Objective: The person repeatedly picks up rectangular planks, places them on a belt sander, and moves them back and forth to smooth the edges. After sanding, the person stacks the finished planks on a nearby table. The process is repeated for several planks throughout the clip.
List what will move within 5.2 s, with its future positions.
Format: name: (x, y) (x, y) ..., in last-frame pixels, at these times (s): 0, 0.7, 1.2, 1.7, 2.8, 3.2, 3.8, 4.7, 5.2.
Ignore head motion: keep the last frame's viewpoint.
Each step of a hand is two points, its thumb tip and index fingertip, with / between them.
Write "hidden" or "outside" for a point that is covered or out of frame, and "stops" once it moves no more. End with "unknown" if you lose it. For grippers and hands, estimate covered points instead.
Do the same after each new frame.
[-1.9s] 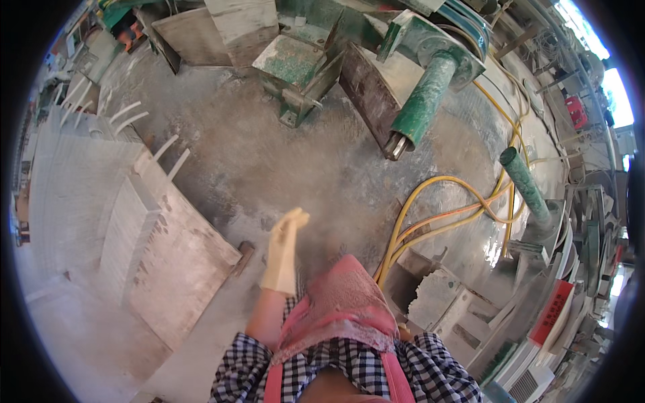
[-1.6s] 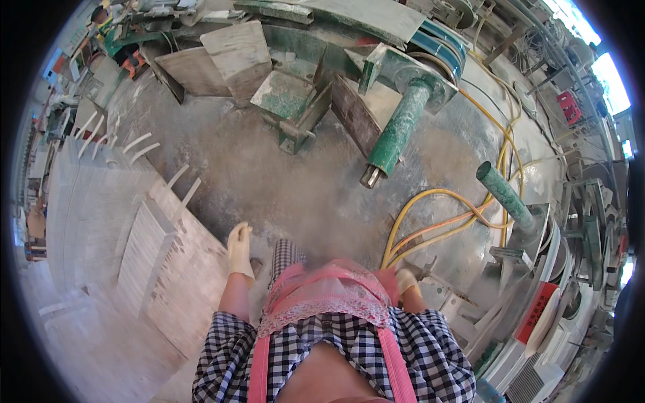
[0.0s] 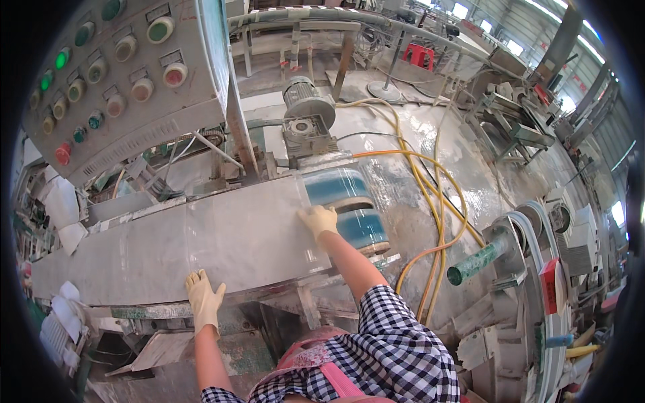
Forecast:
stack of grey stone planks: (313, 222) (291, 198) (289, 197) (292, 198) (269, 201) (266, 202) (268, 200) (245, 208) (249, 208)
left hand: (221, 286)/(199, 270) (220, 279)/(203, 269) (266, 232)/(251, 214) (286, 217)/(261, 199) (258, 206)/(265, 211) (266, 227)/(242, 206) (254, 223)/(232, 201) (237, 228)/(218, 214) (224, 229)/(208, 214)
right hand: (299, 214)/(310, 215) (297, 221)/(295, 217) (299, 218)/(296, 220) (301, 222)/(300, 218) (273, 223)/(280, 219) (280, 227)/(283, 223) (280, 226)/(285, 221) (260, 230)/(264, 218) (265, 226)/(268, 215)

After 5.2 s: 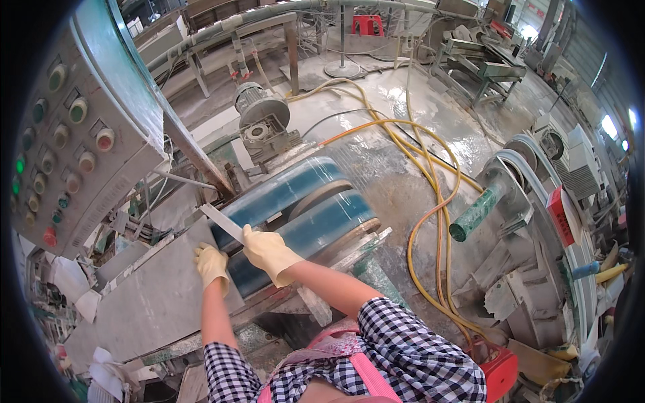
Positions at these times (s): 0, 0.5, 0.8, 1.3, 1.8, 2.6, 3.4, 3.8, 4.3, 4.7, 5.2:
stack of grey stone planks: (231, 228) (233, 226) (232, 226) (236, 227) (238, 224) (239, 223) (237, 219) (239, 220) (245, 228) (247, 252) (260, 247)
grey stone plank: (215, 264) (234, 248) hidden hidden hidden hidden hidden hidden hidden hidden hidden
grey stone plank: hidden (195, 280) (195, 275) (197, 277) (237, 249) hidden hidden hidden hidden hidden hidden
grey stone plank: hidden hidden hidden hidden (177, 290) (180, 287) (220, 254) hidden hidden hidden hidden
left hand: (219, 253)/(201, 244) (218, 240)/(223, 237) (209, 258)/(190, 252) (200, 268)/(184, 263) (215, 239)/(221, 238) (189, 279)/(168, 275) (200, 248)/(202, 243) (214, 221)/(211, 204) (231, 230)/(233, 219) (242, 265)/(226, 244) (201, 260)/(205, 250)
right hand: (251, 241)/(251, 229) (239, 248)/(254, 231) (245, 245)/(254, 230) (248, 244)/(256, 232) (244, 245)/(259, 227) (252, 245)/(264, 227) (246, 240)/(261, 223) (251, 246)/(262, 218) (259, 242)/(261, 223) (271, 258)/(250, 235) (296, 243)/(309, 201)

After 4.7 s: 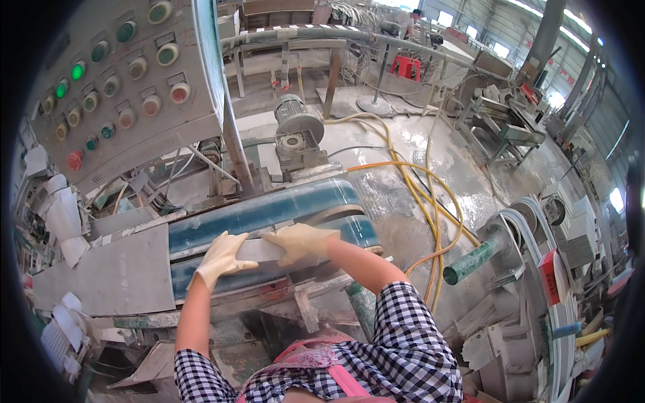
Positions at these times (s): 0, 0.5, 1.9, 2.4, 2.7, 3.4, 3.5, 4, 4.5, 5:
stack of grey stone planks: (260, 252) (271, 252) (274, 245) (271, 257) (244, 376) outside outside outside outside outside
left hand: (251, 263)/(241, 240) (209, 248)/(215, 240) (240, 269)/(231, 250) (245, 281)/(239, 261) (249, 399)/(234, 385) outside outside outside outside outside
right hand: (283, 264)/(268, 237) (308, 255)/(327, 221) (313, 257)/(312, 242) (314, 247)/(312, 232) (270, 333)/(262, 323) outside outside outside outside outside

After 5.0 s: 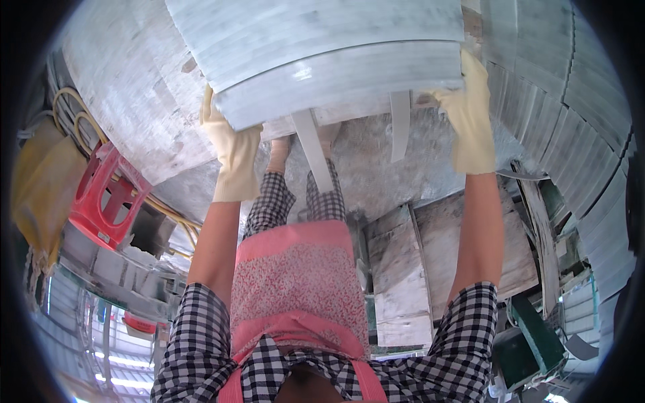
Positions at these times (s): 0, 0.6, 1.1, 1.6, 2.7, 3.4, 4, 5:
stack of grey stone planks: (341, 81) (350, 86) (346, 88) (349, 88) (348, 122) stops
grey stone plank: hidden hidden hidden hidden (364, 101) (353, 141) (348, 111) (349, 87)
left hand: (253, 98)/(237, 84) (251, 103)/(224, 74) (236, 82)/(232, 73) (265, 126)/(250, 105) (264, 145)/(244, 126) (277, 154)/(269, 156) (249, 114)/(246, 120) (275, 138)/(270, 147)
right hand: (423, 72)/(440, 47) (484, 60)/(474, 36) (451, 55)/(462, 34) (429, 90)/(440, 55) (454, 99)/(468, 69) (424, 130)/(432, 127) (440, 77)/(449, 70) (431, 103)/(444, 111)

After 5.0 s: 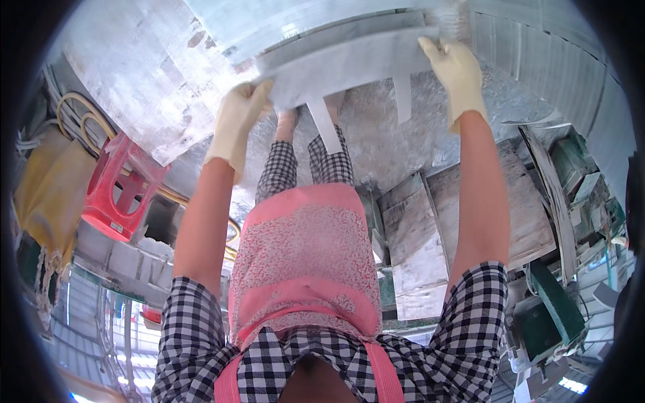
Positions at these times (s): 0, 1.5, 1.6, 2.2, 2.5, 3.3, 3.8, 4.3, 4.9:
grey stone plank: (348, 65) (339, 54) (339, 54) (346, 50) (350, 50) stops
left hand: (268, 81)/(265, 95) (257, 76)/(254, 76) (253, 75)/(251, 75) (275, 86)/(272, 83) (271, 86)/(269, 81) (186, 210)/(185, 216) (155, 200)/(161, 197) (153, 174)/(158, 167) (179, 172)/(172, 149)
right hand: (419, 37)/(436, 48) (411, 56)/(406, 59) (428, 52)/(422, 52) (411, 42)/(430, 24) (409, 43)/(424, 24) (379, 221)/(370, 225) (330, 243)/(327, 235) (336, 272)/(331, 265) (323, 256)/(319, 247)

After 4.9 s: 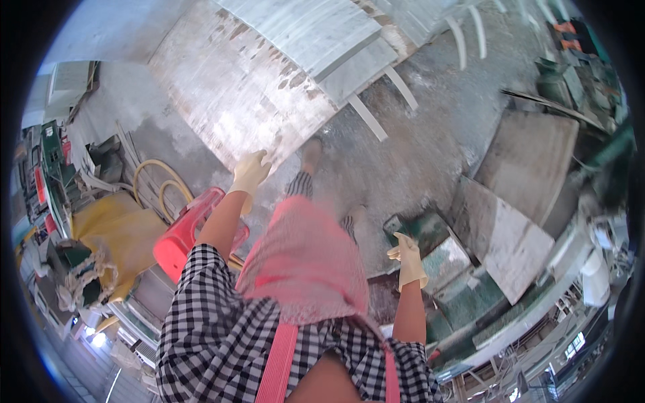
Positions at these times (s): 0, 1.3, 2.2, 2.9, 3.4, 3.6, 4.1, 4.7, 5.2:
left hand: (269, 165)/(264, 152) (278, 119)/(273, 107) (278, 115)/(274, 103) (277, 117)/(272, 104) (277, 113)/(273, 107) (278, 113)/(274, 108) (274, 112)/(273, 105) (242, 198)/(243, 198) (294, 182)/(291, 184)
right hand: (400, 236)/(395, 233) (353, 98)/(348, 100) (349, 102)/(343, 105) (347, 108)/(341, 112) (340, 80)/(354, 62) (339, 84)/(354, 66) (346, 84)/(355, 70) (376, 296)/(371, 296) (395, 308)/(389, 304)

